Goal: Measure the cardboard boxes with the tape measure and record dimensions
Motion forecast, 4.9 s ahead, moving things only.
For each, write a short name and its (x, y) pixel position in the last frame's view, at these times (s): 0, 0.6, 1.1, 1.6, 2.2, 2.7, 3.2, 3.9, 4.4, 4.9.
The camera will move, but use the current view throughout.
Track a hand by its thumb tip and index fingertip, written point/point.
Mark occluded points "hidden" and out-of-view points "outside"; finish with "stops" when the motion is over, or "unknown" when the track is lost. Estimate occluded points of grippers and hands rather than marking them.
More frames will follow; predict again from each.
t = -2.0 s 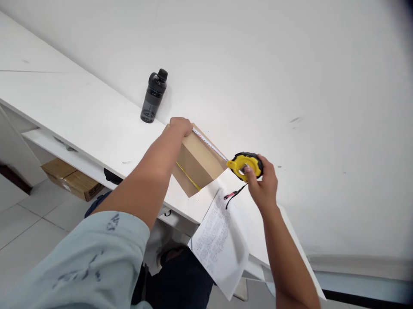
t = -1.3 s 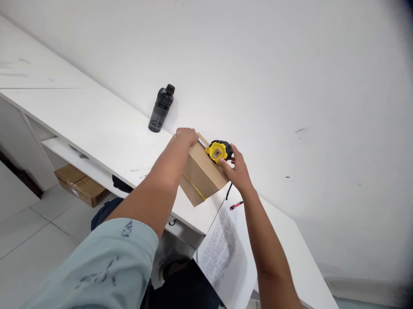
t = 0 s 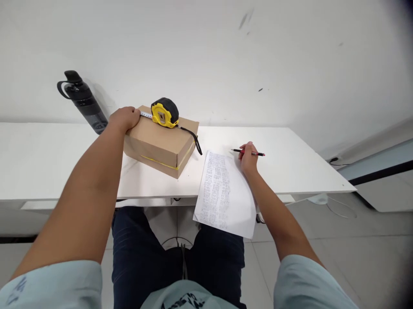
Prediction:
left hand: (137, 111)/(135, 114) (137, 107)/(133, 114) (138, 105)/(131, 115) (139, 109)/(130, 114) (136, 110)/(128, 112) (137, 112)/(130, 112) (137, 114)/(131, 106) (136, 111)/(127, 105) (136, 111)/(129, 116) (136, 110)/(126, 111)
right hand: (250, 140)/(240, 150) (233, 144)/(233, 156) (231, 150)/(234, 157) (233, 150)/(234, 157) (233, 150)/(235, 157) stops

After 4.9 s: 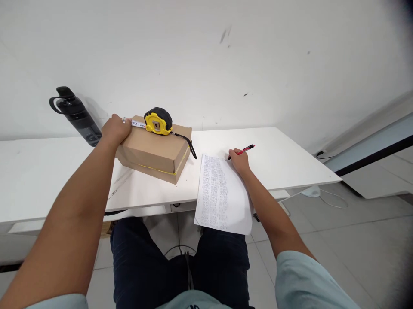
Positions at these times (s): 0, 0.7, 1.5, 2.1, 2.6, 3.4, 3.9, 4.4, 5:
yellow and black tape measure: (158, 121) (158, 121) (158, 122) (161, 125) (165, 127) (158, 129) (177, 119) (166, 118) (157, 125)
red and black pen: (241, 152) (242, 151) (242, 151) (242, 155) (227, 163) (230, 155) stops
left hand: (130, 120)/(120, 122) (130, 120)/(121, 118) (127, 122)/(122, 126) (129, 122)/(125, 127) (132, 122)/(129, 129) (130, 122)/(127, 132) (137, 126)/(132, 123) unknown
right hand: (230, 153)/(231, 158) (230, 152)/(233, 158) (231, 152)/(235, 158) (230, 155)/(234, 162) (229, 156)/(230, 147) (151, 127)/(160, 122) (169, 111)/(179, 111) (162, 115)/(167, 108) (156, 118)/(156, 112)

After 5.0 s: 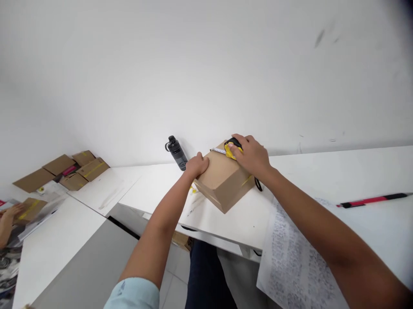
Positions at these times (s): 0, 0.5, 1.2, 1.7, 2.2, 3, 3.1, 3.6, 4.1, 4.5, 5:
yellow and black tape measure: (233, 149) (237, 151) (265, 153) (265, 153) (267, 156) (264, 154) (263, 155) (261, 156) (248, 160) (243, 169) (271, 165)
left hand: (206, 156)/(203, 158) (219, 154)/(218, 149) (218, 153)/(216, 148) (218, 153)/(216, 148) (218, 153)/(212, 148) (218, 153)/(214, 150) stops
right hand: (232, 143)/(233, 136) (233, 146)/(235, 140) (258, 146)/(257, 140) (259, 145)/(258, 140) (259, 150)/(257, 146) (255, 148)/(255, 138) (253, 148)/(253, 136) (254, 153)/(252, 139) (247, 169)/(235, 153) (245, 172)/(229, 162) (244, 173)/(235, 173)

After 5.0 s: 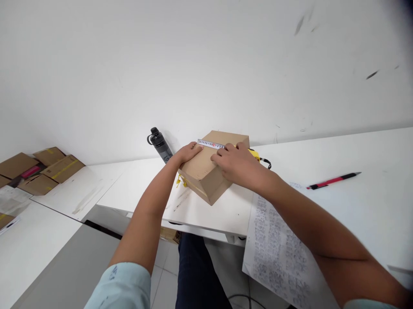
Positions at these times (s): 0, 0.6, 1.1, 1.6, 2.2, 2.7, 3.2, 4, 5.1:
yellow and black tape measure: (254, 156) (266, 194) (266, 194) (266, 194) (266, 194) (272, 191) (268, 183) (253, 175) (249, 176)
left hand: (203, 146)/(199, 145) (203, 145)/(197, 144) (205, 145)/(201, 143) (204, 144)/(200, 143) (205, 143)/(201, 143) (201, 128)/(196, 122) (244, 279)/(239, 250) (261, 187)/(247, 168) (258, 187)/(246, 172)
right hand: (228, 166)/(219, 166) (221, 151)/(217, 156) (218, 148)/(218, 149) (217, 148)/(218, 149) (235, 130)/(229, 123) (330, 225)/(334, 223) (351, 193)/(347, 194) unknown

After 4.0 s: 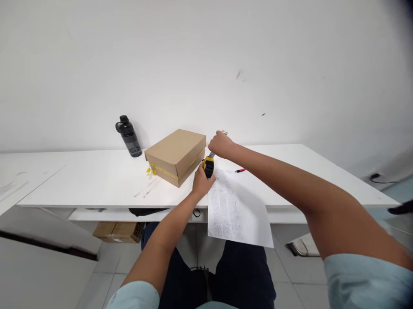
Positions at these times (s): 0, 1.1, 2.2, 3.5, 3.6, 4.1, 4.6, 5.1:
red and black pen: (240, 171) (246, 169) (254, 164) (246, 166) stops
left hand: (212, 176)/(204, 162) (210, 175)/(204, 165) (211, 173)/(205, 160) (213, 157)/(213, 160) (217, 159)/(218, 160) (216, 159)/(221, 162) stops

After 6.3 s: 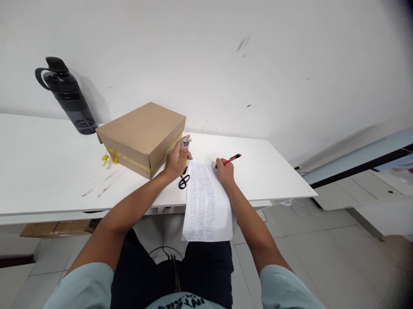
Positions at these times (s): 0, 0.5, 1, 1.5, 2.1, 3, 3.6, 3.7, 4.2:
yellow and black tape measure: (185, 155) (187, 154) (185, 152) (195, 158) (195, 165) (186, 163) (185, 163) (186, 163) (186, 170)
red and black pen: (228, 160) (228, 161) (228, 161) (227, 162) (227, 160) (231, 163) (217, 157) (215, 157) (211, 164)
left hand: (186, 147)/(188, 136) (187, 147)/(186, 135) (193, 151)/(188, 139) (194, 157)/(202, 143) (196, 158)/(200, 152) (181, 141)/(177, 137) (182, 139)/(181, 145) (183, 140)/(181, 146) (189, 148)/(185, 155)
right hand: (217, 159)/(218, 168) (217, 158)/(217, 167) (216, 159)/(218, 168) (216, 159)/(215, 168) (215, 159)/(217, 168) (224, 153)/(217, 165) (222, 162)/(226, 156) (221, 161)/(221, 158) (198, 179)/(197, 166)

